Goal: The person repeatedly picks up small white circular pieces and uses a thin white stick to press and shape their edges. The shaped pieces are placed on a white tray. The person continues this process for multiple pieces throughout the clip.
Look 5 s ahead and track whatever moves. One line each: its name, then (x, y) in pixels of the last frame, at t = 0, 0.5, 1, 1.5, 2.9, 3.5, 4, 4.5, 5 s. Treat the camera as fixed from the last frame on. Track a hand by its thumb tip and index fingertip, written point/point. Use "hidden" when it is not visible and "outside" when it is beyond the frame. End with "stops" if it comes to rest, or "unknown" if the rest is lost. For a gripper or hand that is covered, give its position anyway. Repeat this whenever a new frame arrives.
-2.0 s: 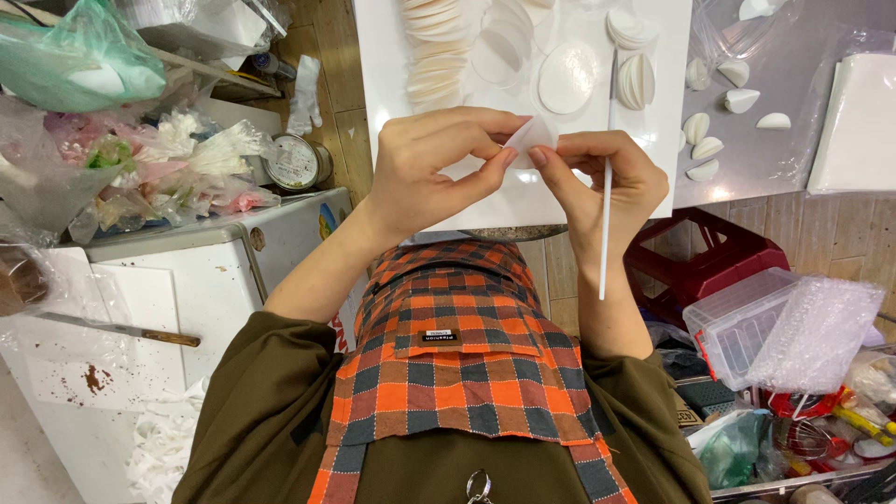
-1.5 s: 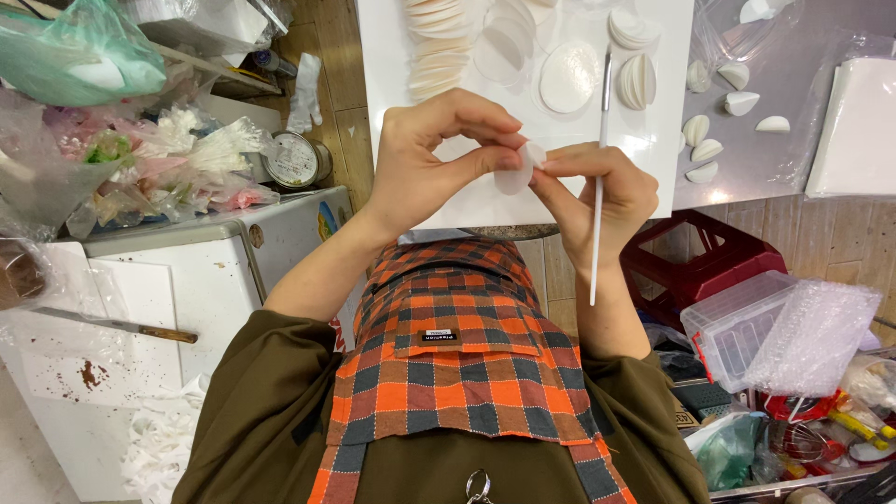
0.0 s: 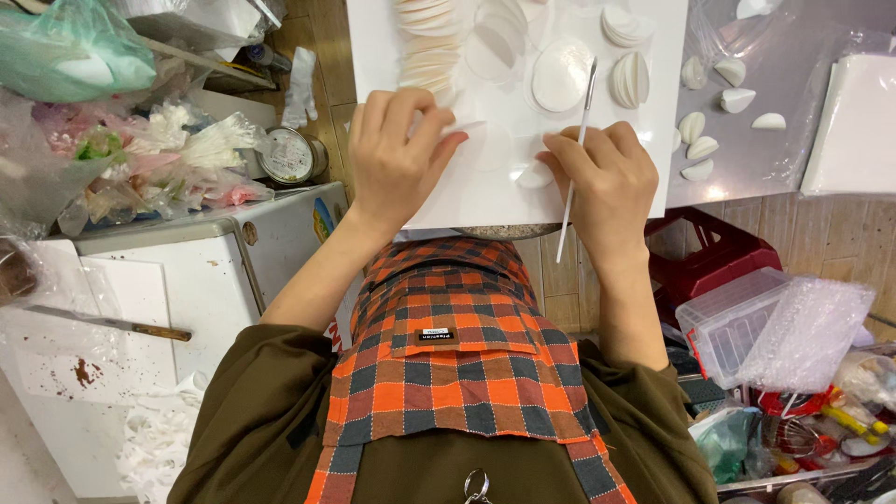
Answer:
thin white brush: (577, 160) (568, 177) (625, 192) (637, 173) (613, 165) (614, 164) (614, 171) (607, 178) (612, 194)
folded white paper circle: (459, 132) (503, 163) (550, 176) (553, 151) (533, 151) (536, 147) (533, 178) (540, 163) (526, 184)
left hand: (463, 135)/(445, 120) (491, 171)/(472, 149) (477, 59)/(467, 47) (514, 124)/(526, 103) (494, 112)/(522, 88) (507, 133)/(539, 101) (500, 169)/(516, 139) (506, 213)/(513, 208) (512, 215)/(507, 162)
right hand: (546, 155)/(554, 143) (523, 167)/(530, 142) (576, 177)/(582, 165) (571, 151)/(586, 149) (554, 160)/(565, 150) (564, 149)/(562, 139) (572, 175)/(568, 169) (563, 180)/(569, 151) (548, 185)/(566, 167)

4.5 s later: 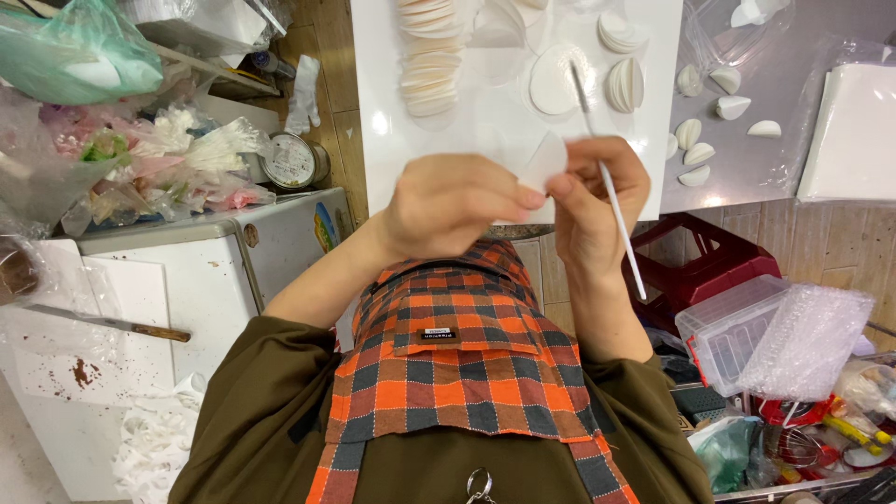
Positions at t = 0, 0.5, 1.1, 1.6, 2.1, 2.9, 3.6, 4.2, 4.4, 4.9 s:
thin white brush: (608, 179) (613, 195) (742, 4) (701, 98) (650, 212) (569, 253) (585, 254) (565, 242) (566, 239) (585, 257)
folded white paper circle: (529, 175) (529, 175) (529, 175) (529, 175) (529, 175) (529, 175) (529, 175) (535, 217) (535, 215) (531, 238)
folded white paper circle: (543, 164) (529, 184) (462, 145) (451, 141) (492, 193) (467, 164) (486, 177) (491, 186) (489, 185) (516, 222)
left hand: (510, 212)/(518, 206) (517, 214)/(512, 161) (442, 171)/(456, 126) (422, 157)/(450, 125) (449, 196)/(494, 177) (434, 173)/(468, 146) (459, 187)/(491, 158) (465, 195)/(494, 164) (463, 196)/(492, 163) (492, 234)/(513, 202)
right hand: (566, 181)/(571, 154) (551, 186)/(568, 168) (620, 18)/(617, 27) unknown

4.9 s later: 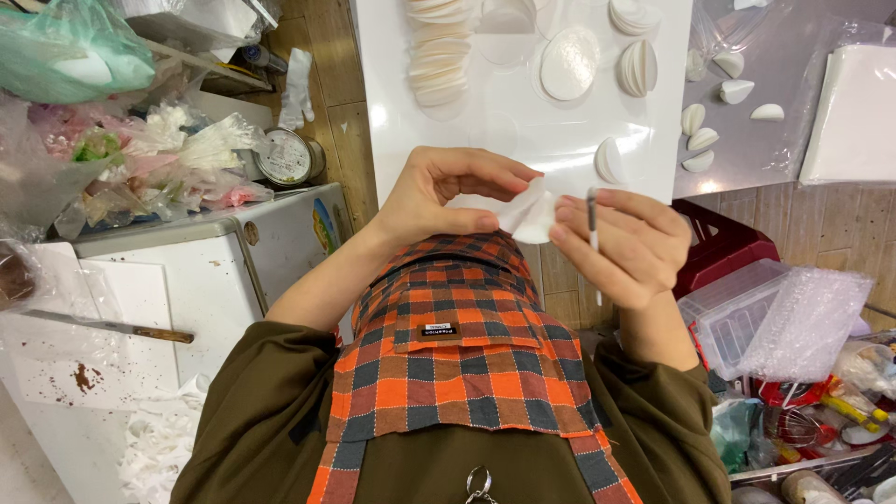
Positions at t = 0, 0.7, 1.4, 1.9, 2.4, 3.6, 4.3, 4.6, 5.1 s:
thin white brush: (594, 242) (580, 236) (566, 212) (610, 108) hidden (564, 182) (624, 193) (628, 167) (597, 141)
folded white paper circle: (519, 207) (531, 205) (499, 183) (495, 176) (453, 143) (514, 214) (562, 191) (555, 152) (516, 116)
left hand: (494, 221)/(515, 186) (506, 224)/(524, 190) (510, 195)/(515, 177) (486, 174)/(491, 155) (442, 139)/(448, 116) (508, 199)/(512, 179) outside (482, 43)/(462, 40) (488, 129)/(480, 136)
right hand: (562, 223)/(559, 223) (547, 214)/(546, 212) (515, 210)/(524, 182) (589, 92)/(565, 92) outside (518, 202)/(520, 179) (578, 182)/(594, 174) (572, 146)/(591, 142) (532, 116)/(548, 107)

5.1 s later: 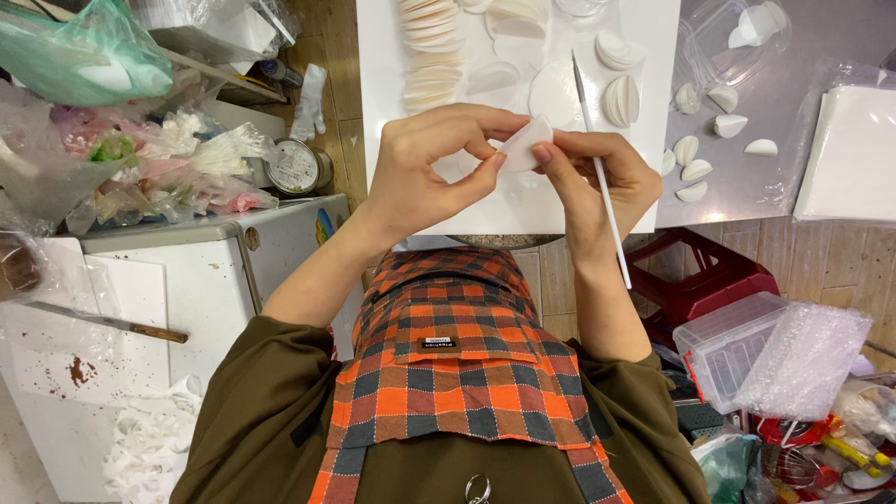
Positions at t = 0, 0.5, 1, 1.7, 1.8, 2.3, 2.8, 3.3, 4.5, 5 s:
thin white brush: (601, 171) (598, 170) (588, 181) (593, 175) (585, 177) (580, 197) (611, 198) (587, 198) (741, 196) (806, 149)
folded white paper circle: (525, 144) (533, 142) (516, 178) (528, 178) (522, 187) (516, 216) (533, 204) (527, 202) (734, 168) (740, 174)
left hand: (498, 155)/(491, 160) (516, 169)/(503, 172) (512, 169)/(512, 137) (523, 202)/(523, 156) (522, 208)/(520, 163) (515, 202)/(519, 175) (526, 255)/(540, 166) (511, 248)/(528, 182) (432, 177)/(407, 121) (442, 136)/(425, 127)
right hand: (540, 145)/(555, 137) (545, 147)/(561, 139) (528, 174)/(550, 166) (534, 175)/(549, 164) (533, 180)/(547, 168) (526, 204)/(541, 191) (553, 228)/(578, 190) (531, 220)/(566, 195) (739, 131)/(761, 151) (843, 124)/(807, 77)

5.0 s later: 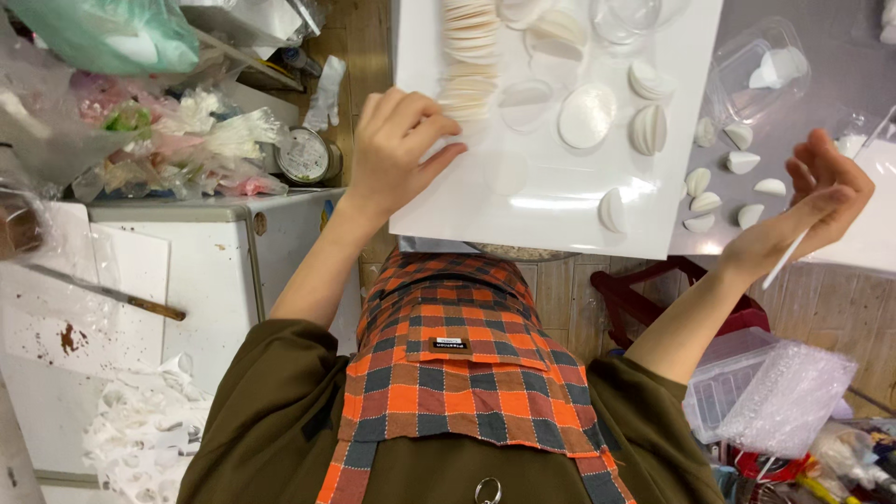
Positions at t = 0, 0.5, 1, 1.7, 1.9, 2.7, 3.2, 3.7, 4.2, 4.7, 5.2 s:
thin white brush: (819, 210) (601, 210) (641, 228) (633, 223) (633, 219) (648, 224) stops
folded white paper circle: hidden (540, 190) (579, 202) (570, 200) (569, 195) (584, 197) (582, 195) (581, 194) (580, 192) (575, 196) (572, 203)
folded white paper circle: hidden hidden hidden (546, 72) (547, 83) (526, 195) (526, 195) (530, 189) (530, 191) (528, 204) (546, 162)
left hand: (462, 146)/(448, 136) (523, 152)/(504, 122) (535, 67)/(529, 40) (543, 77)/(530, 63) (536, 66)/(527, 62) (510, 183)/(527, 171) (504, 184)/(514, 179) (509, 186)/(507, 186) (514, 188)/(507, 187) (520, 208)/(514, 189) (529, 145)/(537, 142)
right hand: (860, 192)/(829, 140) (557, 185)/(564, 172) (598, 200)/(608, 191) (589, 197)/(600, 188) (588, 194)/(599, 185) (604, 196)/(615, 189) (604, 195)/(615, 186) (602, 192)/(615, 183) (601, 190)/(612, 181) (593, 194)/(605, 186) (592, 196)/(607, 194)

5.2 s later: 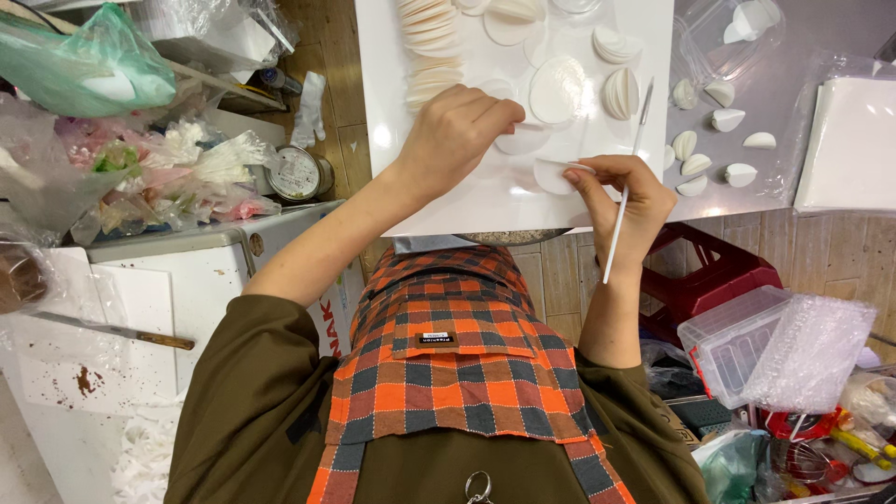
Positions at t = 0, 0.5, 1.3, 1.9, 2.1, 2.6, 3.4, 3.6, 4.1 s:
thin white brush: (627, 182) (614, 159) (603, 158) (593, 158) (581, 167) (583, 153) (571, 173) (553, 186) (540, 196)
folded white paper circle: (554, 175) (547, 155) (534, 139) (524, 141) (514, 145) (518, 142) (513, 153) (491, 179) (499, 215)
folded white paper circle: (522, 137) (545, 141) (517, 121) (524, 130) (513, 137) (518, 137) (513, 150) (491, 176) (499, 215)
left hand: (503, 123)/(510, 119) (516, 124)/(515, 114) (517, 122)/(519, 85) (518, 138)/(531, 94) (515, 129)/(522, 88) (523, 144)/(549, 105) (495, 139)/(522, 106) (476, 165)/(500, 122) (470, 198)/(501, 169)
right hand: (573, 166)/(586, 161) (559, 141)/(577, 139) (558, 146)/(560, 128) (545, 148)/(550, 125) (539, 152)/(541, 131) (536, 154)/(544, 141) (528, 161)/(528, 139) (507, 183)/(512, 168) (547, 200)/(524, 201)

